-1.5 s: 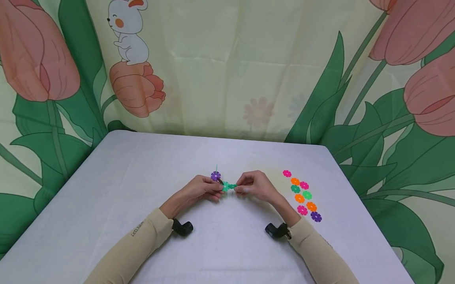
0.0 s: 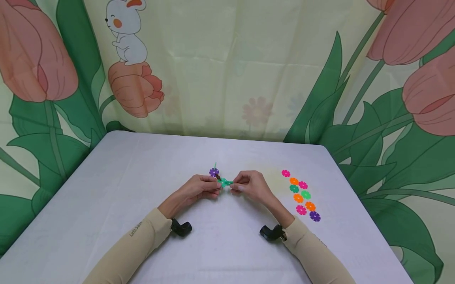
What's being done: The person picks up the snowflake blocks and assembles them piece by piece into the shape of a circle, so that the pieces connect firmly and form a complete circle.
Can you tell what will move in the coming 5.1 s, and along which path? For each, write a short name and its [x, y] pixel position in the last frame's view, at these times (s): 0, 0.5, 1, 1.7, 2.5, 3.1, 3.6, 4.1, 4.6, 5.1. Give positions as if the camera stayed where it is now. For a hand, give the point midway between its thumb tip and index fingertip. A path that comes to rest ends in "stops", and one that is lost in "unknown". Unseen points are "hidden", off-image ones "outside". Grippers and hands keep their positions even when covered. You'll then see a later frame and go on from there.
pink snowflake block: [286, 174] [286, 174] [285, 173] [285, 173] [263, 176] [245, 186] [236, 188] stops
right hand: [233, 187] [246, 181] [283, 170] [288, 171] [268, 174] [249, 184] [240, 187] stops

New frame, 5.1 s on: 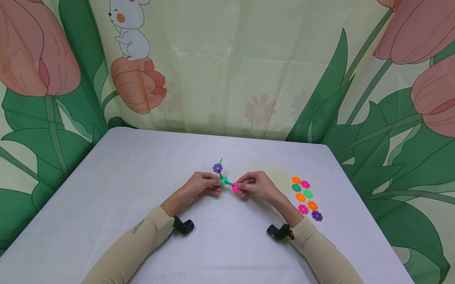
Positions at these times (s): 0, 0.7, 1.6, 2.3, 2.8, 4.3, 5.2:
pink snowflake block: [237, 188] [235, 188] [228, 184] stops
magenta snowflake block: [305, 184] [305, 184] [305, 184] [305, 184] [305, 184] [298, 180] [252, 185]
right hand: [240, 186] [237, 186] [234, 184] [273, 177] [304, 179] [305, 179] [259, 185]

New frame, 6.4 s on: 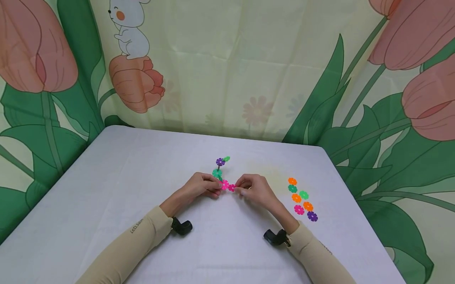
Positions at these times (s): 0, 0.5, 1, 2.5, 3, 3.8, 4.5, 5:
right hand: [237, 190] [236, 190] [235, 188] [233, 189] [233, 187] [234, 188] [279, 181] [295, 188]

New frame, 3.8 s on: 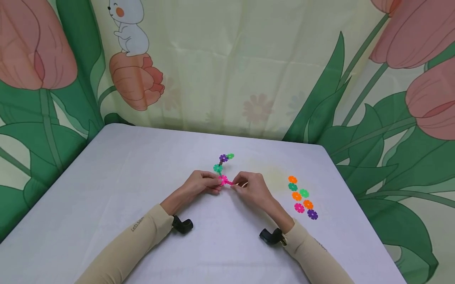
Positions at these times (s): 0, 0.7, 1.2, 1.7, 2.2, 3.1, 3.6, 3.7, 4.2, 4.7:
teal snowflake block: [293, 187] [293, 187] [293, 187] [292, 187] [288, 185] [260, 185] [250, 188] [247, 188] [239, 188] [237, 188]
right hand: [235, 186] [280, 180] [296, 187] [297, 189] [293, 184] [264, 184] [253, 186] [251, 186] [242, 186] [240, 186]

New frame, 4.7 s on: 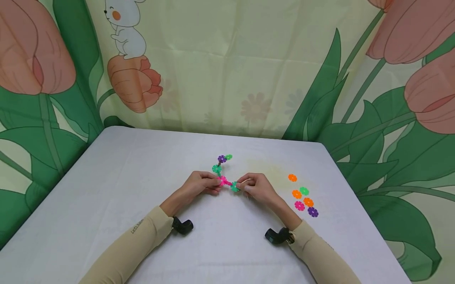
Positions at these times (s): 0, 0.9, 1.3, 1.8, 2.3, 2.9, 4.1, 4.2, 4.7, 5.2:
pink snowflake block: [223, 181] [222, 181] [221, 181] [222, 175] [219, 174] stops
magenta snowflake block: [229, 184] [228, 184] [227, 184] [228, 179] [224, 179] stops
teal snowflake block: [235, 187] [233, 187] [233, 187] [232, 184] [228, 184] stops
right hand: [239, 185] [238, 186] [237, 187] [237, 183] [233, 183] [230, 184] [287, 177] [292, 179] [306, 191] [311, 192]

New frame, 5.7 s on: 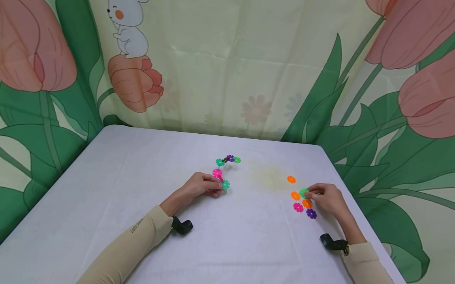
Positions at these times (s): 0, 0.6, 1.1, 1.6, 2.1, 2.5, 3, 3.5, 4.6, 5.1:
light green snowflake block: [304, 193] [284, 187] [264, 185] [252, 186] [241, 187] [234, 187] stops
right hand: [310, 194] [291, 189] [270, 187] [257, 187] [245, 188] [239, 187] stops

